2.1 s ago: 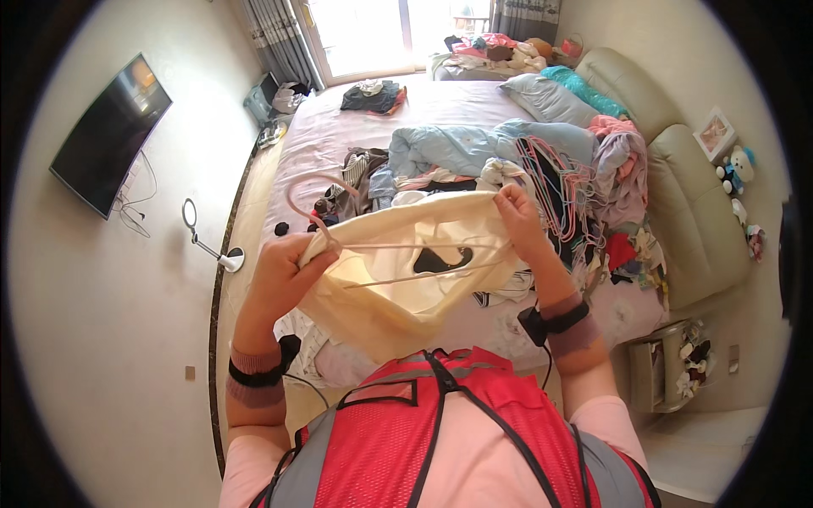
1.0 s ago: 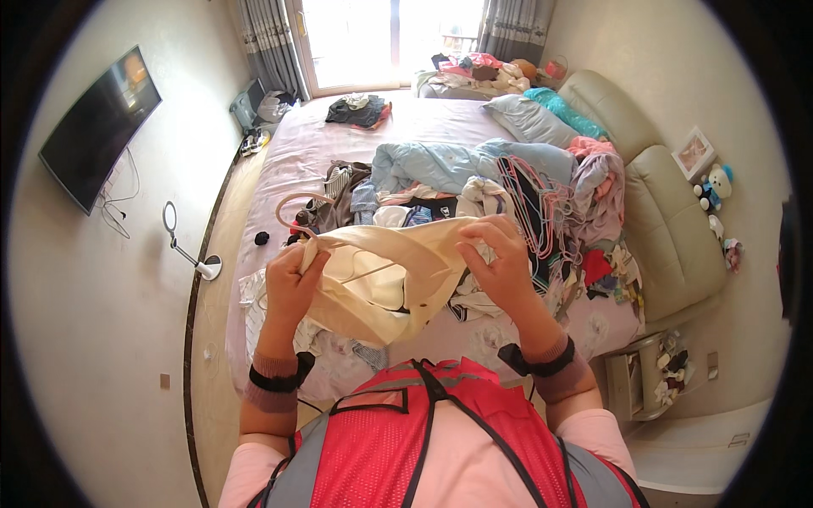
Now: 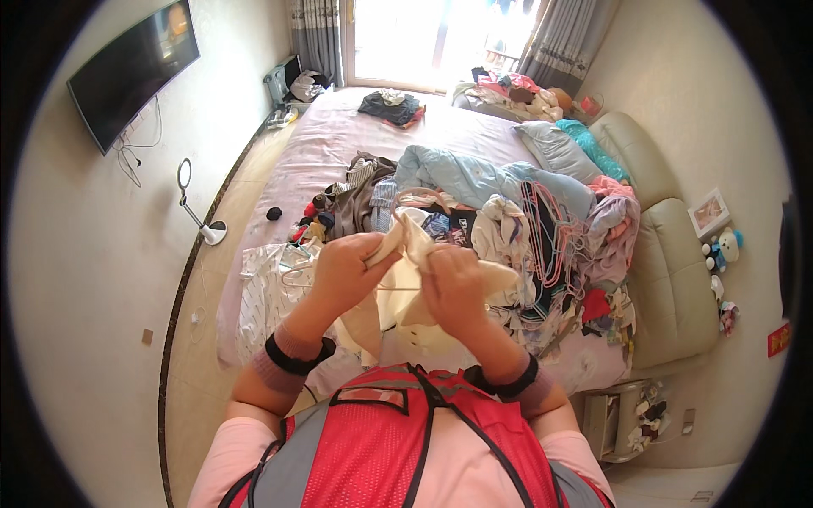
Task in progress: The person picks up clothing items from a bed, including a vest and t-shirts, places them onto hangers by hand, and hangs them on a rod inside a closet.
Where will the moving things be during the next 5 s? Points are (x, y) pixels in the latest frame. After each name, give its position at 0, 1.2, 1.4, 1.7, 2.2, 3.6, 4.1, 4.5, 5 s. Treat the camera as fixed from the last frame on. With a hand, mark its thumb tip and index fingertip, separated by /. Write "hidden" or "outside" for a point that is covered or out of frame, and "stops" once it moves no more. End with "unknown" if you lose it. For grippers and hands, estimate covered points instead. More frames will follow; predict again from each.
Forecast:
cream buttoned vest: (413, 305) (407, 291) (408, 295) (404, 296) (410, 297) (425, 307) (415, 287) (412, 291) (418, 306)
pale pink hanger: (409, 254) (449, 254) (450, 259) (450, 260) (452, 265) (431, 272) (388, 247) (383, 252) (412, 285)
left hand: (396, 254)/(386, 245) (323, 245)/(323, 227) (325, 250)/(325, 245) (330, 248)/(321, 239) (329, 264)/(325, 261) (366, 267)/(367, 256) (332, 245)/(333, 240) (325, 253)/(330, 246) (333, 283)/(334, 268)
right hand: (422, 272)/(432, 264) (486, 258)/(485, 252) (489, 260)/(488, 256) (486, 265)/(486, 260) (491, 271)/(492, 266) (488, 271)/(484, 264) (505, 275)/(497, 274) (500, 275)/(508, 264) (508, 290)/(506, 286)

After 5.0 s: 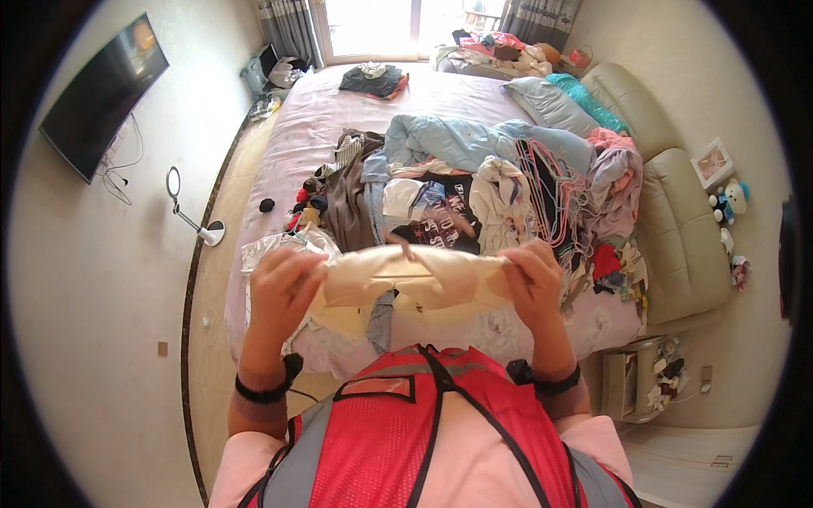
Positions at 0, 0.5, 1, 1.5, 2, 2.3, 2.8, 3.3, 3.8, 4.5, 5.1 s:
cream buttoned vest: (413, 286) (425, 325) (408, 276) (402, 242) stops
pale pink hanger: (409, 260) (427, 324) (419, 217) (398, 165) stops
left hand: (320, 273)/(319, 257) (326, 351)/(325, 332) (329, 251)/(327, 247) (383, 255)/(380, 248) (412, 280)/(411, 264) (405, 273)/(403, 262) (400, 266)/(395, 263) (405, 267)/(402, 261) (413, 262)/(409, 257) (415, 264)/(409, 255) (418, 271)/(406, 259)
right hand: (509, 259)/(506, 255) (558, 281)/(561, 272) (476, 213)/(480, 212) (438, 228)/(438, 226) (417, 257)/(416, 252) (414, 258)/(414, 250) (425, 253)/(423, 249) (424, 256)/(423, 255) (414, 256)/(415, 255) stops

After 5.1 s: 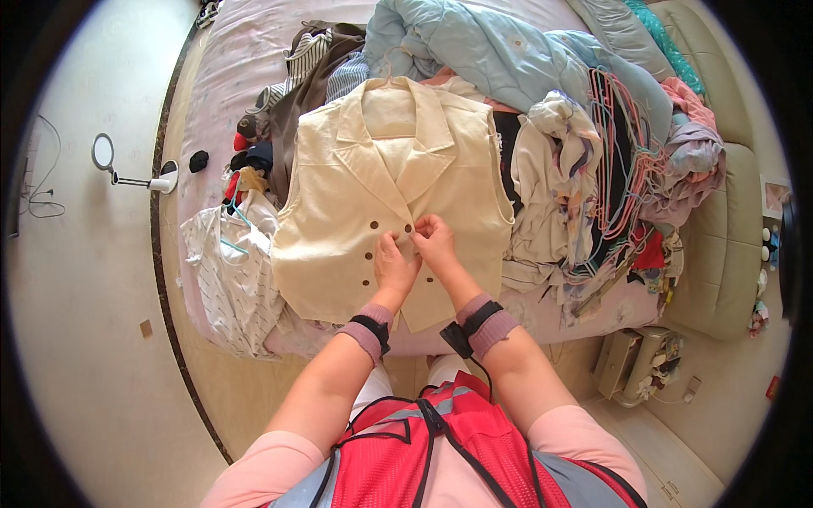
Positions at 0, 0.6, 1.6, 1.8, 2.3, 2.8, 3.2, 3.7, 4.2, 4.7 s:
left hand: (416, 251)/(398, 233) (409, 275)/(409, 264) (403, 282)/(402, 273) (403, 282)/(402, 274) (417, 279)/(413, 269) (409, 279)/(409, 265) (411, 272)/(410, 259) (407, 289)/(400, 280) (402, 310)/(400, 306) (404, 310)/(403, 303)
right hand: (411, 232)/(417, 225) (411, 235)/(406, 221) (422, 253)/(419, 246) (422, 257)/(418, 251) (417, 271)/(417, 267) (418, 267)/(420, 263) (417, 269)/(420, 262) (427, 269)/(427, 265) (425, 283)/(424, 279) (424, 296)/(422, 294)

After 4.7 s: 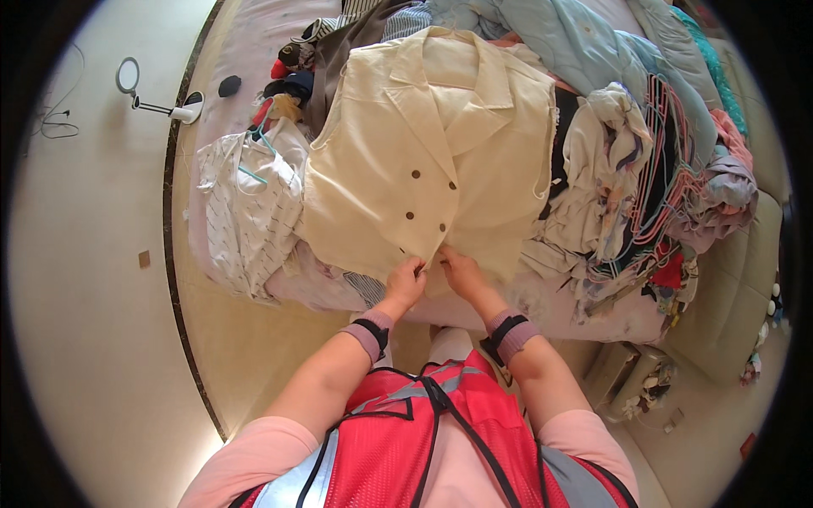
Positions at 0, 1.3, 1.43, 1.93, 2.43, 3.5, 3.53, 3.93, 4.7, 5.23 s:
cream buttoned vest: (432, 163) (431, 157) (434, 161) (430, 163) (425, 182) (458, 455) (460, 461) (439, 421) (445, 355) (455, 367)
pale pink hanger: (451, 36) (451, 36) (451, 36) (453, 39) (449, 49) (509, 406) (509, 413) (542, 434) (605, 470) outside
left hand: (423, 272)/(422, 265) (429, 260)/(430, 260) (426, 261)/(426, 259) (364, 282)/(365, 277) (358, 256)/(359, 250) (472, 461)/(460, 450) (475, 467)/(464, 456) (385, 423)/(379, 379) (296, 169)/(289, 163) (323, 154)/(313, 148)
right hand: (445, 262)/(444, 259) (439, 264)/(439, 256) (466, 213)/(464, 209) (523, 69)/(520, 63) (543, 103)/(543, 106) (525, 435)/(508, 402) (528, 437)/(512, 406) (549, 428)/(554, 384) (565, 421)/(586, 372) (537, 460)/(565, 421)

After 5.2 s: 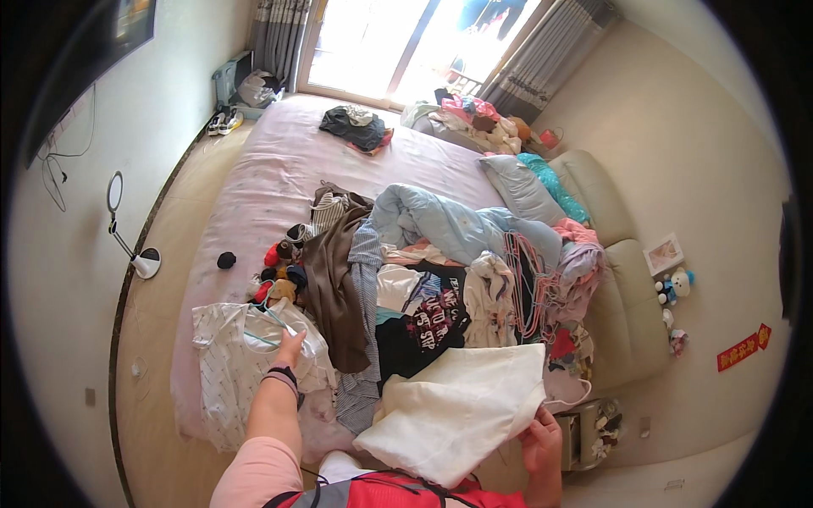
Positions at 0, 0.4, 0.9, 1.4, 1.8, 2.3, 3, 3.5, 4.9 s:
cream buttoned vest: (457, 409) (461, 410) (473, 416) (518, 445) (540, 454) (578, 449) (595, 479) outside hidden
pale pink hanger: (559, 400) (562, 403) (552, 392) (560, 415) (565, 430) (587, 430) (606, 468) (613, 498) hidden
white patterned t-shirt on teal hanger: (252, 366) (240, 368) (238, 371) (482, 377) (537, 437) (565, 449) (583, 469) (584, 489) hidden
left hand: (297, 330)/(282, 326) (268, 338)/(262, 336) (298, 417)/(286, 404) (444, 458)/(443, 438) (500, 468)/(505, 451) (522, 480)/(545, 452) (552, 466)/(547, 463) (553, 484)/(559, 474) unknown
right hand: (532, 421)/(529, 400) (531, 421)/(528, 403) (523, 408)/(517, 394) (551, 437)/(545, 426) (559, 447)/(555, 426) (566, 463)/(571, 430) (581, 497)/(597, 468) outside/(599, 494) unknown

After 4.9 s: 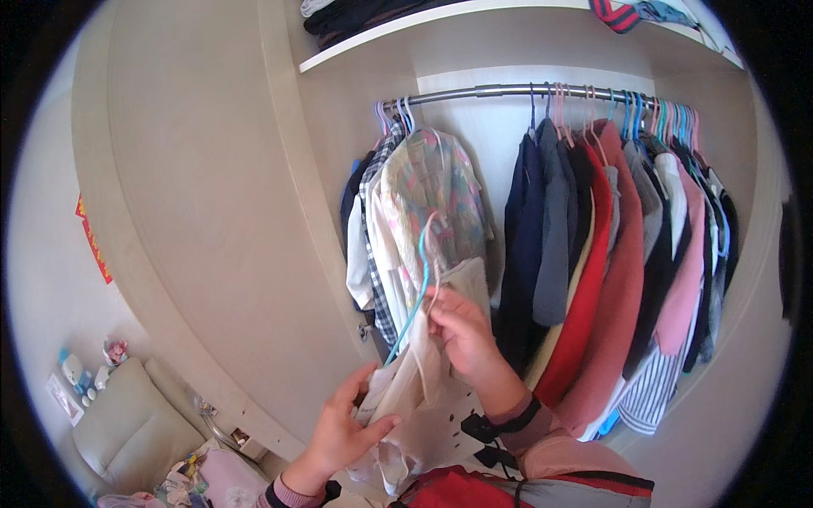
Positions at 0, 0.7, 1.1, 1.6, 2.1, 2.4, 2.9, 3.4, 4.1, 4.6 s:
cream buttoned vest: (432, 381) (432, 229) (428, 232) (431, 241) (414, 292) (414, 292) hidden hidden hidden hidden
pale pink hanger: (434, 286) (438, 127) (423, 131) (426, 135) hidden hidden hidden hidden hidden hidden
white patterned t-shirt on teal hanger: (387, 400) (401, 251) (401, 264) (403, 256) (398, 298) (398, 298) hidden hidden hidden hidden
left hand: (397, 420)/(373, 368) (415, 230)/(392, 173) (412, 215)/(384, 163) (397, 261)/(366, 211) (342, 459)/(325, 438) outside unknown
right hand: (434, 309)/(423, 292) (436, 122)/(437, 120) (420, 126)/(419, 126) (423, 142)/(420, 145) (421, 230)/(414, 218) (297, 392)/(289, 391) outside outside outside outside

